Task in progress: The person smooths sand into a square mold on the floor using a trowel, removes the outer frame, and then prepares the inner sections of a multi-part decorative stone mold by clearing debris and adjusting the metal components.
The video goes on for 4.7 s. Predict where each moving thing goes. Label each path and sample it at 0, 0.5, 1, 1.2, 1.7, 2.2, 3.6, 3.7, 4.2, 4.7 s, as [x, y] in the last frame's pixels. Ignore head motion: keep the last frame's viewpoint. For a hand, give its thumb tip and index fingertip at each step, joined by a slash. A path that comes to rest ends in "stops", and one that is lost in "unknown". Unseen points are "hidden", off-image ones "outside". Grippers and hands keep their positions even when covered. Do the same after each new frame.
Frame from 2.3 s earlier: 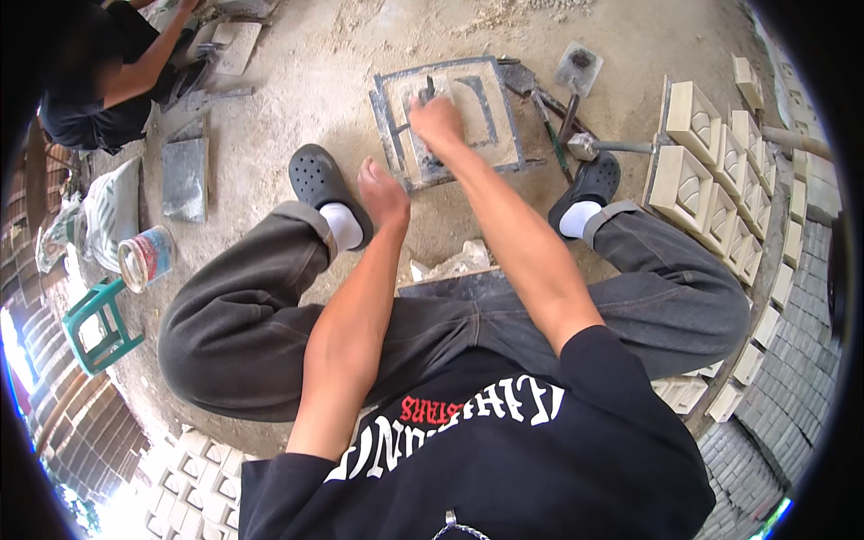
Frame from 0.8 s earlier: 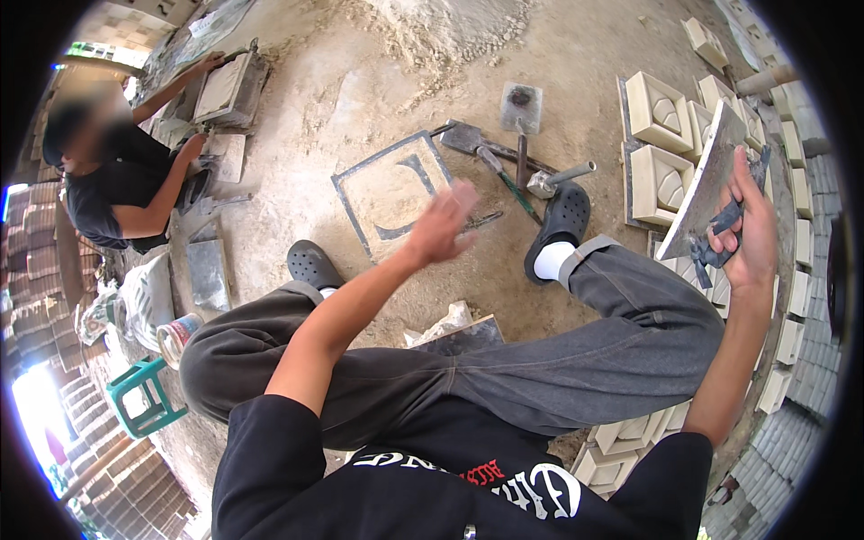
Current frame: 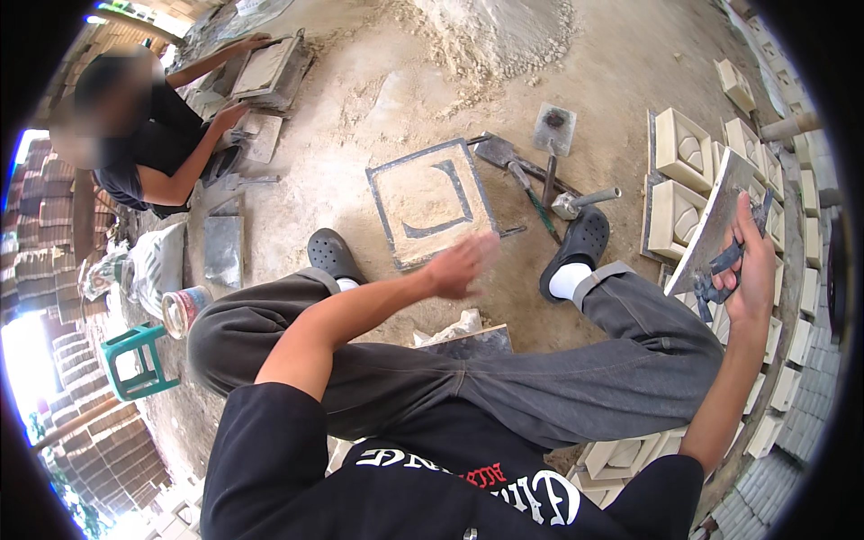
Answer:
metal trowel with dark handle: [718, 232] [711, 237] [700, 236] [703, 236] [690, 238] [659, 239] [618, 221] [651, 203] [725, 203] [611, 243]
left hand: [485, 290]/[499, 249] [361, 189]/[334, 156] [488, 265]/[481, 219] [463, 222]/[438, 182] [473, 261]/[470, 216] [490, 275]/[498, 235] [453, 251]/[468, 233] [443, 223]/[446, 216] [172, 153]/[177, 137] [258, 366]/[257, 371]
right hand: [748, 194]/[746, 249] [737, 191]/[738, 249] [726, 187]/[729, 244] [725, 193]/[727, 249] [710, 192]/[713, 242] [672, 187]/[683, 229] [617, 184]/[631, 211] [647, 153]/[658, 183] [719, 159]/[723, 186] [611, 228]/[611, 242]

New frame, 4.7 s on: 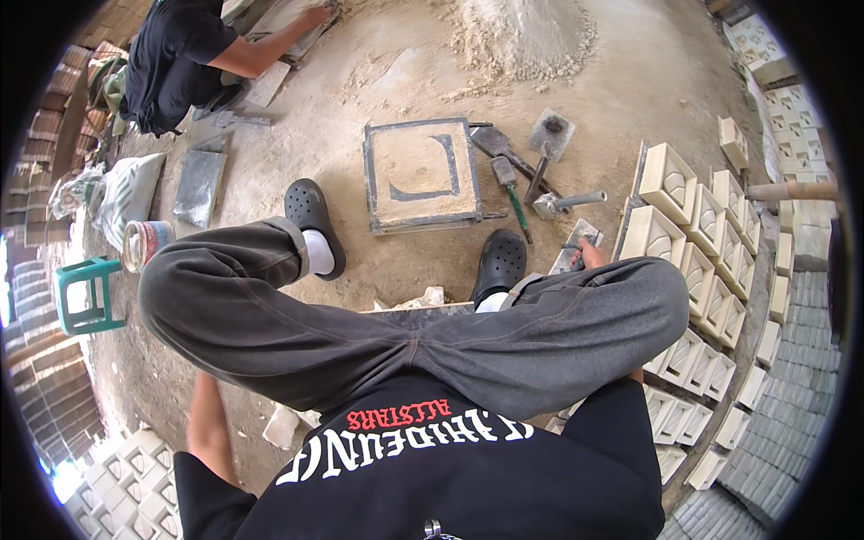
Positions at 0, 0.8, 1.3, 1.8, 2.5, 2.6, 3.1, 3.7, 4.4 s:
metal trowel with dark handle: [576, 248] [549, 239] stops
seat of dark board on a stone block: [424, 312] [424, 312] [415, 305] [397, 298] [407, 353] [408, 358] [413, 370] [406, 356] [406, 356]
left hand: [205, 313]/[202, 320] [301, 425]/[304, 434] [312, 428]/[316, 439] [240, 390]/[244, 405] [269, 396]/[272, 412] [272, 397]/[275, 412] [268, 392]/[269, 404] [228, 206]/[217, 204] [353, 140]/[359, 152]
right hand: [578, 235]/[575, 248] [551, 262]/[553, 272] [500, 313]/[488, 318] [500, 307]/[489, 319] [495, 307]/[486, 323] [495, 308]/[485, 324] [456, 300]/[468, 295] [608, 214]/[615, 231] [476, 124]/[451, 142]

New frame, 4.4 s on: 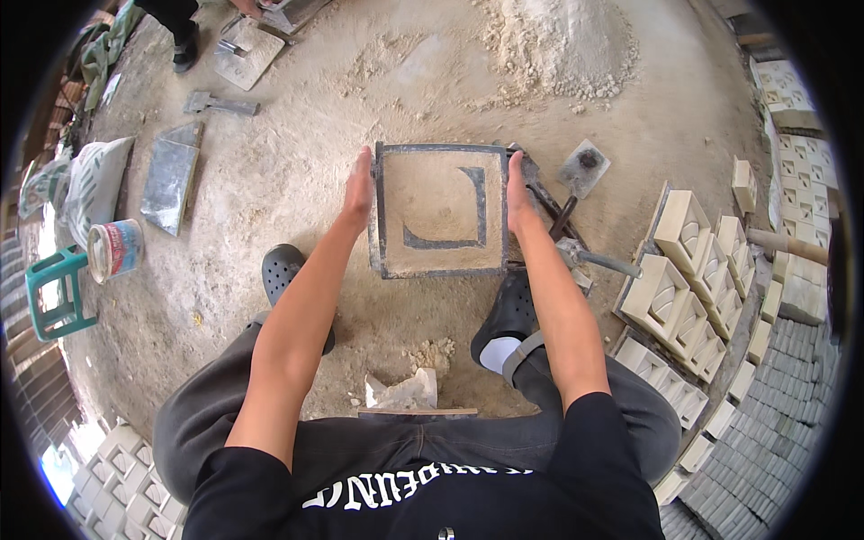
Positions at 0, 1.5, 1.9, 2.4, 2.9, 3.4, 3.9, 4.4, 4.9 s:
square green metal block mold: [441, 209] [449, 216] [444, 216] [418, 171] [396, 163] [402, 173] [406, 174] [385, 172] [397, 164]
left hand: [369, 147]/[371, 156] [372, 156]/[404, 157] [356, 173]/[382, 164] [312, 146]/[327, 127] [297, 159]/[310, 138] [296, 136]/[328, 128] [305, 159]/[337, 144] [291, 219]/[318, 186] [316, 198]/[329, 179]
right hand: [521, 151]/[484, 161] [517, 148]/[496, 147] [517, 146]/[495, 139] [513, 99]/[485, 86] [486, 86]/[457, 72] [488, 96]/[461, 98] [502, 110]/[475, 109] [415, 65]/[395, 86] [445, 70]/[426, 87]

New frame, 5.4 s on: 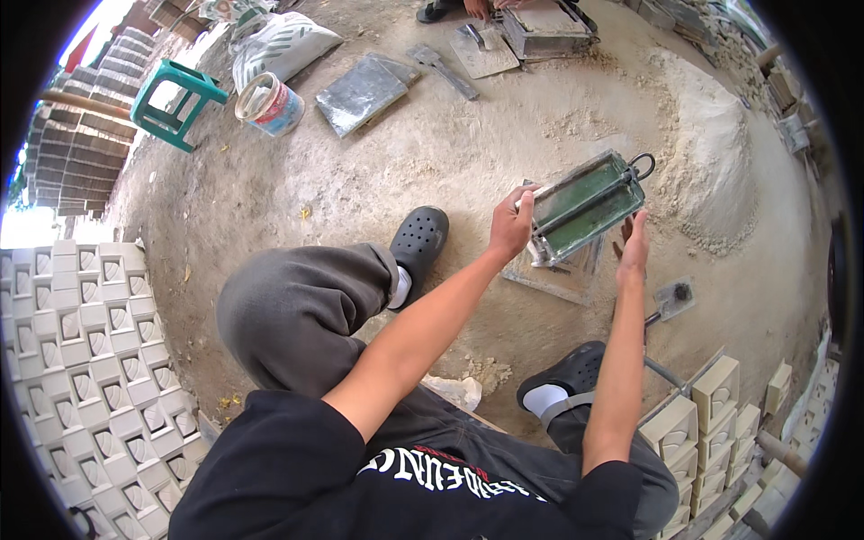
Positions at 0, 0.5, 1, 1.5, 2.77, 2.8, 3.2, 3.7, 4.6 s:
square green metal block mold: [581, 209] [589, 220] [591, 221] [591, 225] [585, 212] [587, 209] [595, 209] [585, 211] [585, 211]
dark square board: [360, 94] [360, 94] [363, 94] [352, 78] [379, 139] [384, 140] [396, 144] [406, 128] [413, 206]
left hand: [530, 193]/[538, 191] [407, 155]/[398, 162] [350, 125]/[356, 140] [332, 95]/[325, 103] [353, 145]/[342, 141] [352, 154]/[341, 149] [366, 160]/[350, 162] [402, 117]/[390, 150] [390, 220]/[408, 225]
right hand: [643, 211]/[628, 212] [601, 233]/[592, 242] [614, 242]/[601, 248] [609, 233]/[600, 248] [592, 216]/[590, 227] [592, 215]/[590, 225] [588, 212]/[619, 216] [387, 153]/[395, 143] [453, 248]/[459, 244]

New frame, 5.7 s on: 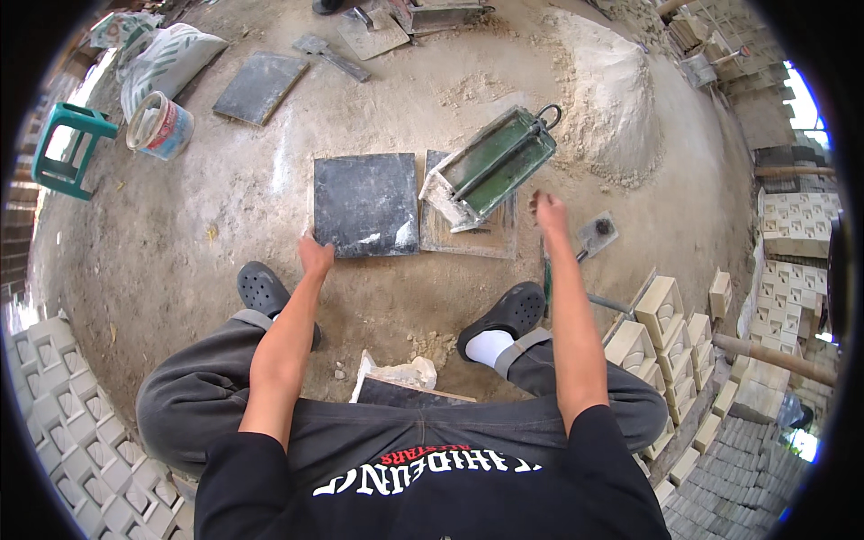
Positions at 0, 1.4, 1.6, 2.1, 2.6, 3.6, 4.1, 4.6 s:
square green metal block mold: [489, 167] [481, 178] [456, 189] [313, 190] [294, 187] [281, 196] [283, 195] [296, 194]
left hand: [322, 244]/[304, 230] [432, 184]/[447, 180] [413, 209]/[428, 204] [291, 225]/[304, 210] [261, 238]/[269, 222] [236, 240]/[249, 222] [246, 251]/[253, 230] [262, 205]/[284, 209]
right hand: [527, 192]/[525, 197] [530, 115]/[527, 124] [514, 115]/[513, 125] [347, 82]/[357, 93] [287, 106]/[307, 118] [258, 121]/[285, 118] [246, 131]/[273, 123] [269, 117]/[288, 123]

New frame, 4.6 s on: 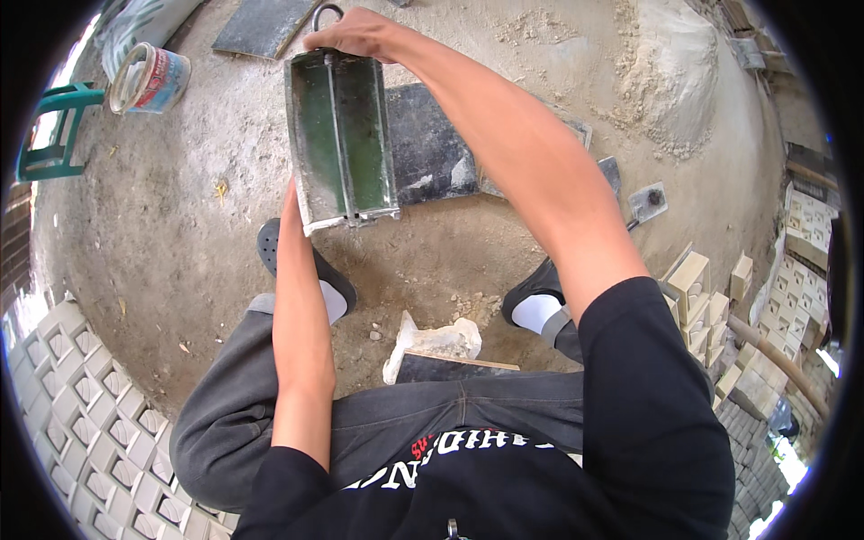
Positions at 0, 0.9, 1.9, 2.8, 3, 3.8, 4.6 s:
square green metal block mold: [343, 139] [418, 141] [429, 146] [394, 148] [400, 141] [398, 141] [412, 135]
left hand: [296, 150]/[322, 152] [348, 124]/[344, 156] [330, 108]/[346, 88] [307, 117]/[330, 112] [301, 122]/[327, 113] [332, 124]/[354, 121] [350, 138]/[355, 151]
right hand: [307, 46]/[331, 53] [484, 38]/[471, 59] [491, 51]/[461, 68] [480, 65]/[457, 68] [486, 103]/[468, 108] [462, 143]/[457, 150] [461, 184]/[467, 186]

